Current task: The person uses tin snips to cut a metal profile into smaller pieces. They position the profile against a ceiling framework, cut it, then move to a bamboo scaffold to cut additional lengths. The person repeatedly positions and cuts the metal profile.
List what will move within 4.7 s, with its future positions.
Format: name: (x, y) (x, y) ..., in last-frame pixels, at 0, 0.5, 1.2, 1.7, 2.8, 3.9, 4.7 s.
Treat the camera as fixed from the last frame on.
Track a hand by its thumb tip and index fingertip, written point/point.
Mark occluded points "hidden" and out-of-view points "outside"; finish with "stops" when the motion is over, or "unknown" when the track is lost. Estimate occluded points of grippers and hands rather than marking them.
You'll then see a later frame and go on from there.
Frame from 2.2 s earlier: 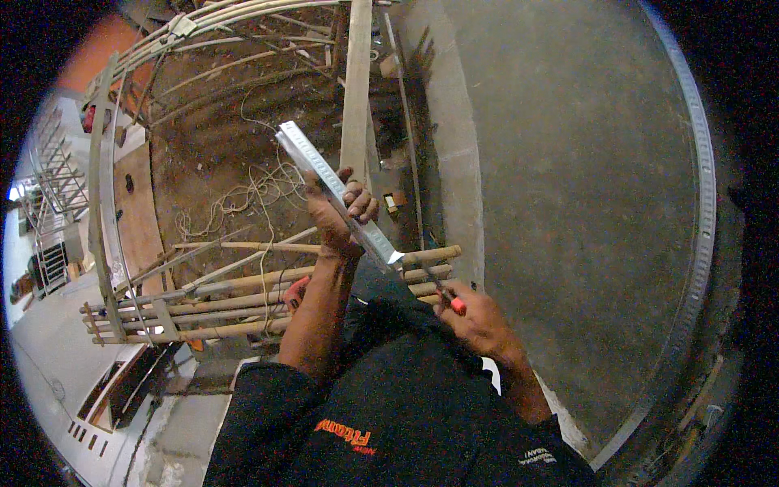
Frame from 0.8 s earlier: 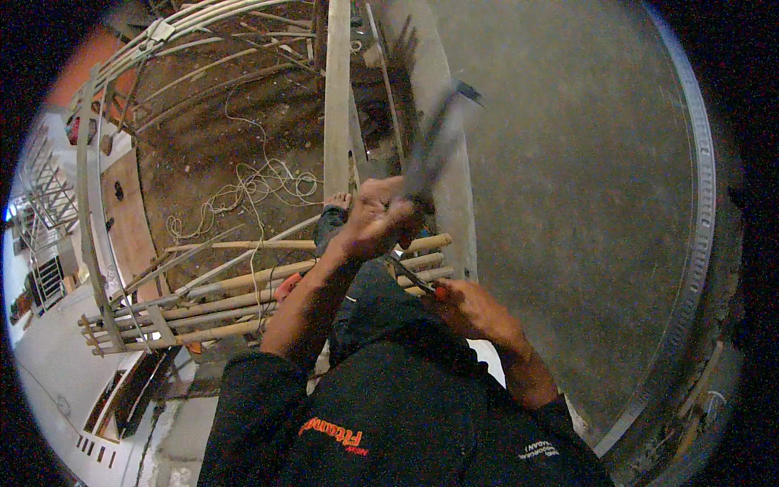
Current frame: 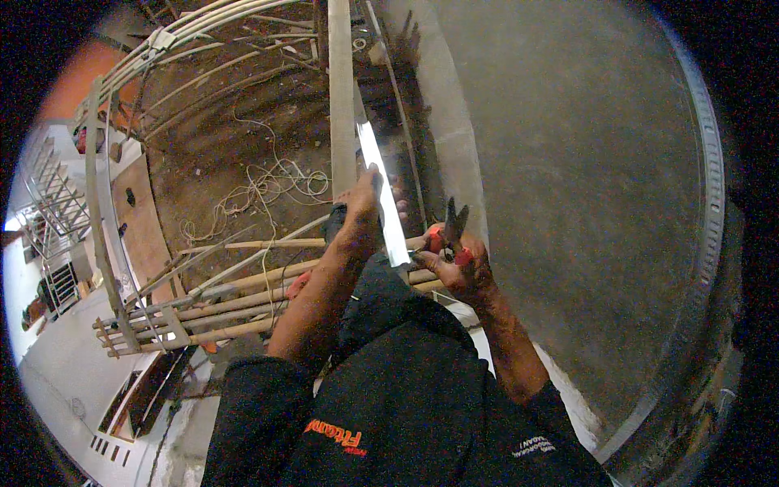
silver metal channel profile: (385, 197) (366, 211) (359, 229) (375, 235) (374, 227) (371, 219) (391, 226)
red-handled tin snips: (450, 241) (457, 238) (469, 210) (465, 204) (422, 249) (423, 244) (429, 249)
left hand: (368, 164)/(389, 179) (343, 194)/(364, 193) (383, 262)/(365, 250) (380, 247)/(378, 228) (380, 240)/(374, 224) (376, 231)/(369, 214) (396, 233)/(392, 222)
right hand: (421, 255)/(430, 242) (418, 252)/(419, 255) (435, 238)/(436, 228) (435, 225)/(439, 215) (423, 262)/(432, 249) (425, 257)/(434, 247) (434, 263)/(438, 243)

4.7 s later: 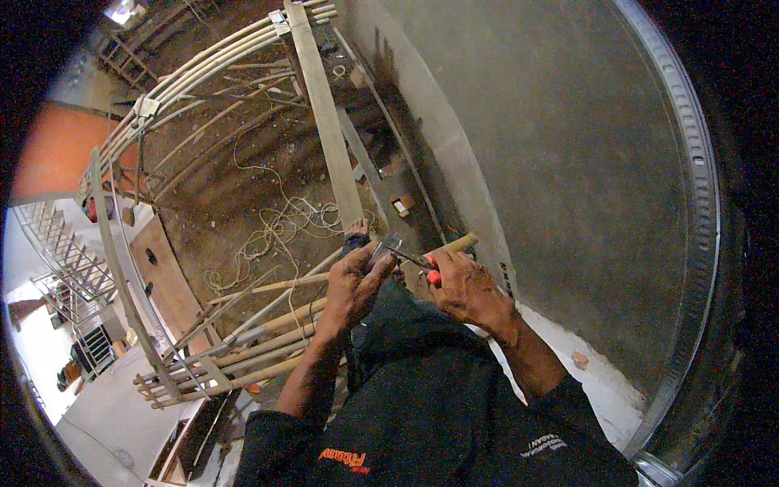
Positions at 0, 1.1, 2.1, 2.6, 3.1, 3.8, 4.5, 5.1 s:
silver metal channel profile: (383, 252) (388, 247) (400, 184) (370, 281) (370, 227) (371, 144) hidden hidden
red-handled tin snips: (426, 265) (435, 261) (452, 196) (534, 137) (470, 158) (498, 160) (510, 253) hidden
left hand: (389, 258)/(384, 248) (395, 254)/(390, 243) (402, 182)/(396, 209) (409, 230)/(407, 275) (383, 243)/(388, 204) (408, 180)/(403, 163) unknown
right hand: (433, 279)/(433, 258) (439, 276)/(440, 257) (462, 208)/(464, 191) (512, 139)/(519, 144) (447, 185)/(446, 185) (471, 182)/(468, 176) (496, 249)/(494, 253) (520, 244)/(519, 249)

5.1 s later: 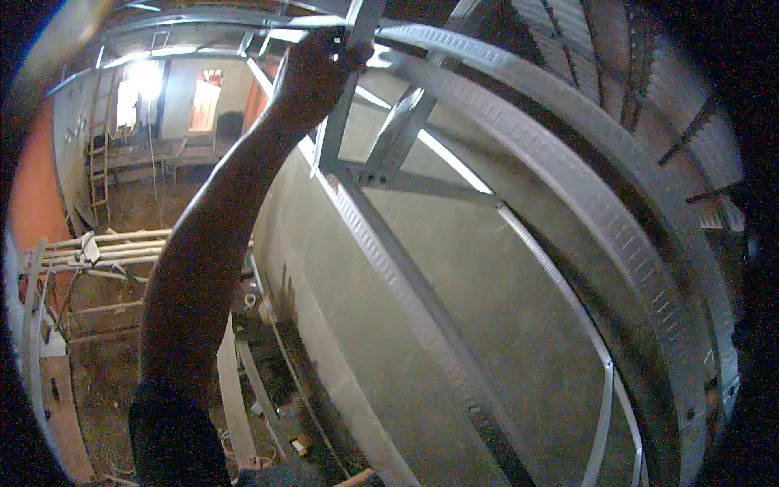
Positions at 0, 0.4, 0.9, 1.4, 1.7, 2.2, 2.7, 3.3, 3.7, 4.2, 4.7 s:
silver metal channel profile: (346, 79) (363, 48) (361, 54) (362, 58) (347, 45) (256, 381) outside (302, 484) (303, 485) outside outside
left hand: (362, 47)/(352, 44) (362, 68)/(353, 59) (367, 74)/(358, 67) (369, 81)/(364, 72) (359, 67)/(347, 55) (249, 386)/(259, 393) (290, 483)/(304, 484) outside/(300, 481) (299, 486)/outside outside outside
right hand: (407, 477)/(408, 480) (411, 469)/(412, 472) (416, 471)/(416, 474) (418, 475)/(417, 479) (418, 482)/(417, 485) outside outside outside outside outside outside

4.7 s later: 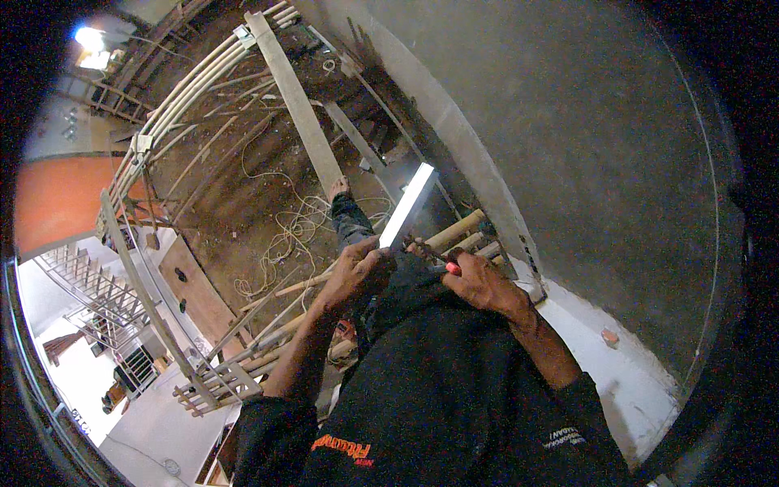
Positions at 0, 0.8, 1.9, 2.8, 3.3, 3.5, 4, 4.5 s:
silver metal channel profile: (387, 246) (385, 242) (386, 250) (389, 245) (389, 245) (389, 243) (385, 247) (368, 248)
left hand: (381, 249)/(391, 247) (380, 246)/(391, 246) (383, 255)/(385, 256) (389, 254)/(378, 258) (388, 252)/(378, 254) (388, 251)/(377, 251) (383, 255)/(381, 254) (356, 243)/(375, 258)

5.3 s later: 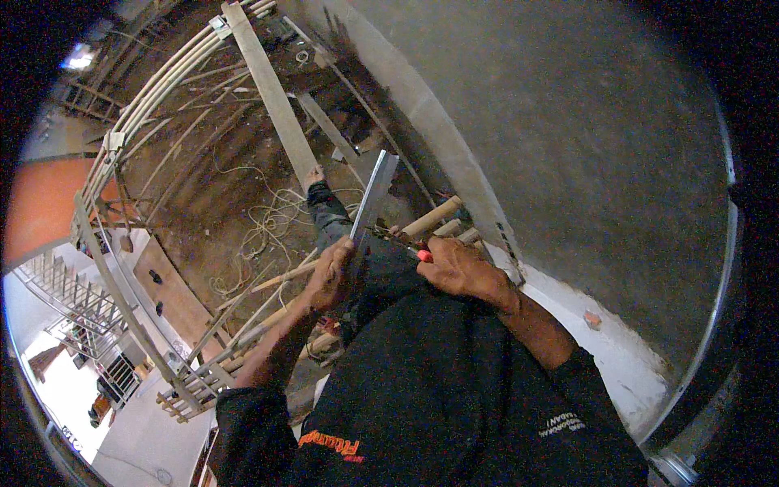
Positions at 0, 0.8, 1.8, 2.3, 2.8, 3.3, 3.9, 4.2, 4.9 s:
silver metal channel profile: (362, 234) (368, 236) (381, 243) (374, 241) (367, 233) (370, 239) (372, 244) (371, 242) (366, 243)
red-handled tin snips: (414, 248) (417, 249) (420, 253) (421, 249) (426, 245) (430, 250) (426, 256) (415, 252) (411, 256)
left hand: (347, 236)/(363, 251) (352, 238)/(367, 260) (365, 246)/(376, 259) (356, 242)/(367, 250) (357, 238)/(365, 246) (362, 244)/(369, 251) (362, 253)/(365, 258) (369, 250)/(359, 255) (363, 248)/(354, 252)

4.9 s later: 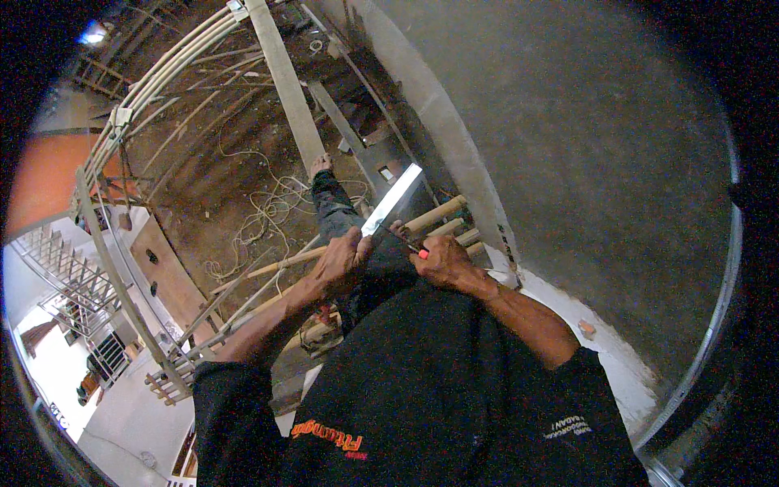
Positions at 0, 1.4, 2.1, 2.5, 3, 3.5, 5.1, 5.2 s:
silver metal channel profile: (370, 233) (364, 235) (326, 245) (308, 239) (346, 221) (342, 214) (327, 225) (331, 230)
red-handled tin snips: (414, 248) (399, 248) (360, 257) (367, 248) (399, 156) (421, 192) (434, 223) (433, 226)
left hand: (367, 237)/(357, 241) (361, 246)/(353, 244) (326, 262)/(322, 257) (304, 246)/(299, 250) (332, 239)/(350, 245) (322, 231)/(349, 228) (331, 217)/(329, 222) (336, 224)/(331, 225)
right hand: (409, 255)/(426, 258) (389, 257)/(404, 257) (347, 265)/(372, 272) (361, 256)/(377, 252) (379, 158)/(373, 166) (403, 214)/(394, 217) (436, 228)/(435, 212) (435, 232)/(434, 215)

